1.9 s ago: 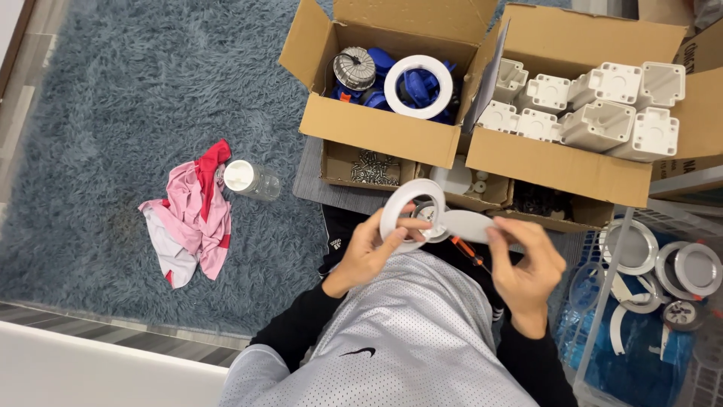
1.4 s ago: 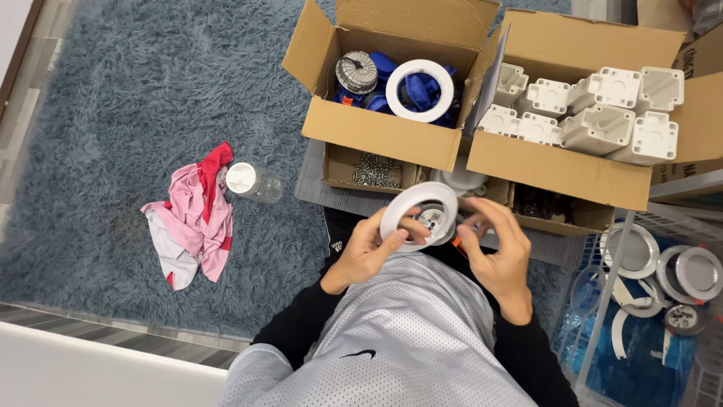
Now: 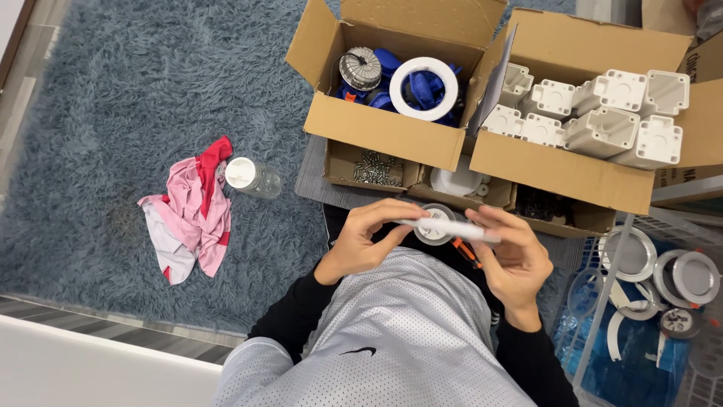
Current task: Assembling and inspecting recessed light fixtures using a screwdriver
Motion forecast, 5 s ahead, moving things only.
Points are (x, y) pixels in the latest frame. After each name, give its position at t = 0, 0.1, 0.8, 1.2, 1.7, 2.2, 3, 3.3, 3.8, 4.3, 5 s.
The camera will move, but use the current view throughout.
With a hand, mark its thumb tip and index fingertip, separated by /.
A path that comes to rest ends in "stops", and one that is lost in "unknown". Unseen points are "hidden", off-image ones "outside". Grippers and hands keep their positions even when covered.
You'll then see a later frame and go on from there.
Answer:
white trim ring: (447, 227) (447, 235) (448, 237) (450, 231) (454, 225) (452, 224) (426, 123) (419, 80) (418, 79) (418, 91) (418, 91)
orange-handled screwdriver: (468, 252) (468, 252) (468, 252) (468, 252) (468, 252) (468, 252) (468, 252) (468, 252) (468, 252) (467, 262) (465, 235)
left hand: (412, 227)/(424, 210) (413, 227)/(424, 226) (416, 227)/(421, 226) (419, 229)/(423, 222) (421, 231)/(423, 218) (422, 226)/(426, 209) (398, 136)/(396, 105) (399, 87)/(394, 59) (408, 77)/(400, 64) (432, 215)/(440, 195) (440, 254)/(419, 200)
right hand: (470, 238)/(484, 227) (468, 237)/(481, 238) (470, 235)/(482, 234) (474, 235)/(486, 233) (476, 241)/(488, 231) (472, 243)/(486, 235) (483, 243)/(488, 231) (489, 260)/(487, 252) (480, 288)/(483, 290) (466, 274)/(476, 256) (490, 287)/(497, 276)

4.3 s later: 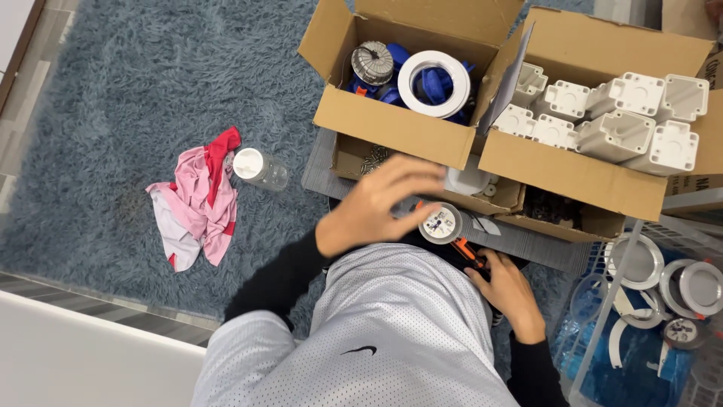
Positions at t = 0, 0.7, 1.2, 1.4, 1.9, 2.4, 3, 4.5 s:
orange-handled screwdriver: (472, 256) (484, 244) (550, 225) (522, 197) (500, 174) (499, 167) (485, 190) (472, 202)
left hand: (438, 209)/(447, 188) (443, 249)/(425, 195) stops
right hand: (469, 271)/(479, 254) (492, 286)/(499, 274) (593, 281)/(667, 293) (549, 256)/(626, 263) (521, 234)/(572, 226) (517, 237)/(572, 229) (510, 234)/(558, 227) (505, 238)/(552, 229)

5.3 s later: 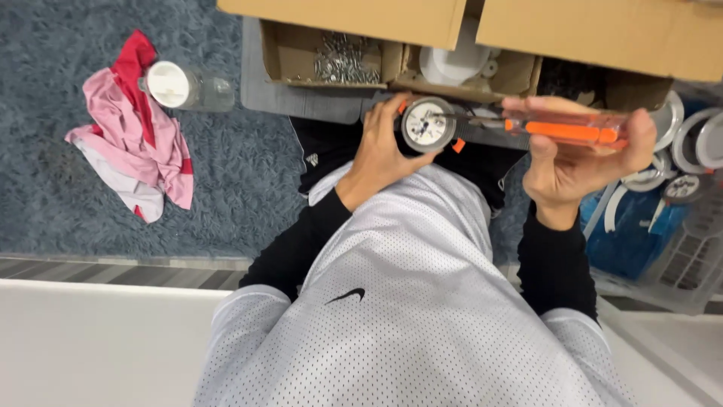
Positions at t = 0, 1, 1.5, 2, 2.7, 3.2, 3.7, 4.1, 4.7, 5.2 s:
orange-handled screwdriver: (542, 127) (506, 121) (497, 130) (525, 138) (517, 130) (509, 130) (506, 148) (517, 133) (506, 128) (495, 129)
right hand: (541, 135)/(632, 121) (511, 124)/(550, 110) (494, 135)/(536, 115) (526, 145)/(616, 149) (520, 143)/(590, 122) (514, 146)/(570, 125) (541, 155)/(492, 158) (521, 137)/(593, 125) (501, 132)/(565, 120) (464, 137)/(535, 114)

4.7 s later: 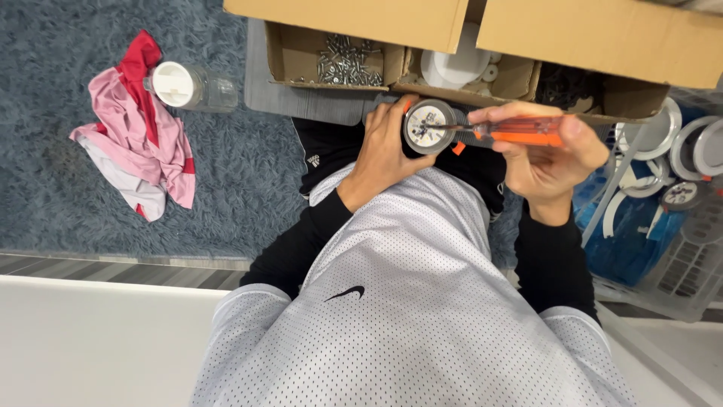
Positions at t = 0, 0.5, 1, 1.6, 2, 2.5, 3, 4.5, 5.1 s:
metal LED light body with orange clips: (429, 125) (431, 125) (431, 133) (449, 172) (457, 176) (455, 162) (452, 174) (451, 184) (449, 165)
orange-handled screwdriver: (508, 131) (498, 132) (617, 186) (505, 199) (513, 192) (507, 183) (495, 188) (494, 198) (485, 180)
left hand: (436, 153)/(413, 102) (437, 154)/(417, 96) (442, 162)/(418, 103) (467, 207)/(441, 137) (446, 197)/(434, 165) (443, 183)/(420, 164) (446, 202)/(419, 180) (447, 209)/(438, 152) (438, 189)/(434, 172)
right hand: (504, 135)/(566, 124) (467, 139)/(537, 118) (619, 181)/outside (462, 200)/(484, 184) (479, 193)/(493, 177) (476, 177)/(492, 176) (461, 185)/(479, 178) (451, 199)/(467, 179) (454, 173)/(476, 174)

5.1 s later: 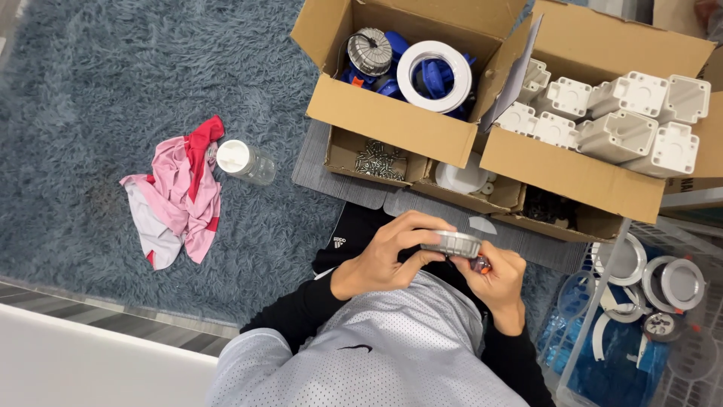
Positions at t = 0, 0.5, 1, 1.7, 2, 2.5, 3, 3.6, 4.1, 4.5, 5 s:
metal LED light body with orange clips: (452, 244) (437, 255) (433, 217) (369, 52) (376, 44) stops
orange-handled screwdriver: (480, 265) (467, 275) (461, 272) (407, 249) (408, 250) (413, 253) (442, 274) (435, 275) (434, 273) stops
white trim ring: (682, 284) (682, 284) (682, 284) (682, 284) (682, 284) (682, 284) (682, 284) (682, 284) (672, 279) (670, 281) (632, 278)
frosted diffuser disc: (682, 284) (682, 284) (682, 284) (682, 284) (682, 284) (682, 284) (682, 284) (682, 284) (672, 279) (670, 281) (631, 278)
left hand: (445, 255)/(444, 237) (424, 258)/(444, 249) (419, 232)/(437, 186) (373, 35)/(372, 13) (374, 23)/(371, 11) (424, 109)/(426, 87) (437, 281)/(451, 269) (435, 281)/(436, 268) (437, 275)/(437, 265) (435, 275)/(437, 263) (435, 279)/(444, 265)
right hand: (454, 255)/(473, 259) (439, 266)/(450, 245) (439, 264)/(467, 226) (406, 257)/(404, 244) (408, 259)/(406, 243) (415, 265)/(414, 246) (521, 317)/(502, 294) (692, 311)/(703, 313) (673, 292)/(680, 306) (668, 289)/(661, 287) (689, 354)/(683, 333)

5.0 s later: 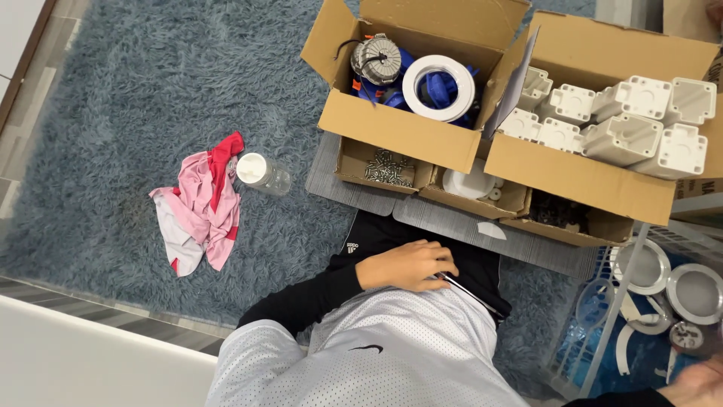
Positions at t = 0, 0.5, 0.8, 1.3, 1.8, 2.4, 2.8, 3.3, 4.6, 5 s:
orange-handled screwdriver: (452, 280) hidden hidden hidden hidden (435, 251) stops
white trim ring: (658, 287) (588, 280) (477, 264) (457, 249) (432, 236) (374, 208) (395, 223) (409, 224) (423, 221) (420, 219)
frosted diffuser disc: (656, 287) (586, 279) (475, 264) (455, 250) (430, 237) (374, 209) (395, 224) (409, 225) (486, 223) (485, 184)
metal LED light body with orange clips: hidden hidden hidden (482, 244) (458, 244) (453, 240) (442, 228) (453, 227) (437, 222) (437, 222)
left hand: (447, 287)/(456, 273) (488, 312)/(511, 272) (479, 307)/(507, 255) (475, 309)/(478, 219) (419, 264)/(450, 205) (355, 197)/(380, 175) (382, 214)/(392, 198) (394, 213)/(402, 193) (410, 222)/(412, 190) (404, 212)/(409, 184)
right hand: outside/(717, 347) (604, 286)/(636, 278) (493, 264)/(503, 259) (488, 276)/(478, 222) (458, 257)/(463, 218) (439, 262)/(461, 230) (432, 248)/(446, 233) (441, 252)/(456, 227) (501, 235)/(509, 233) (482, 225)/(487, 207)

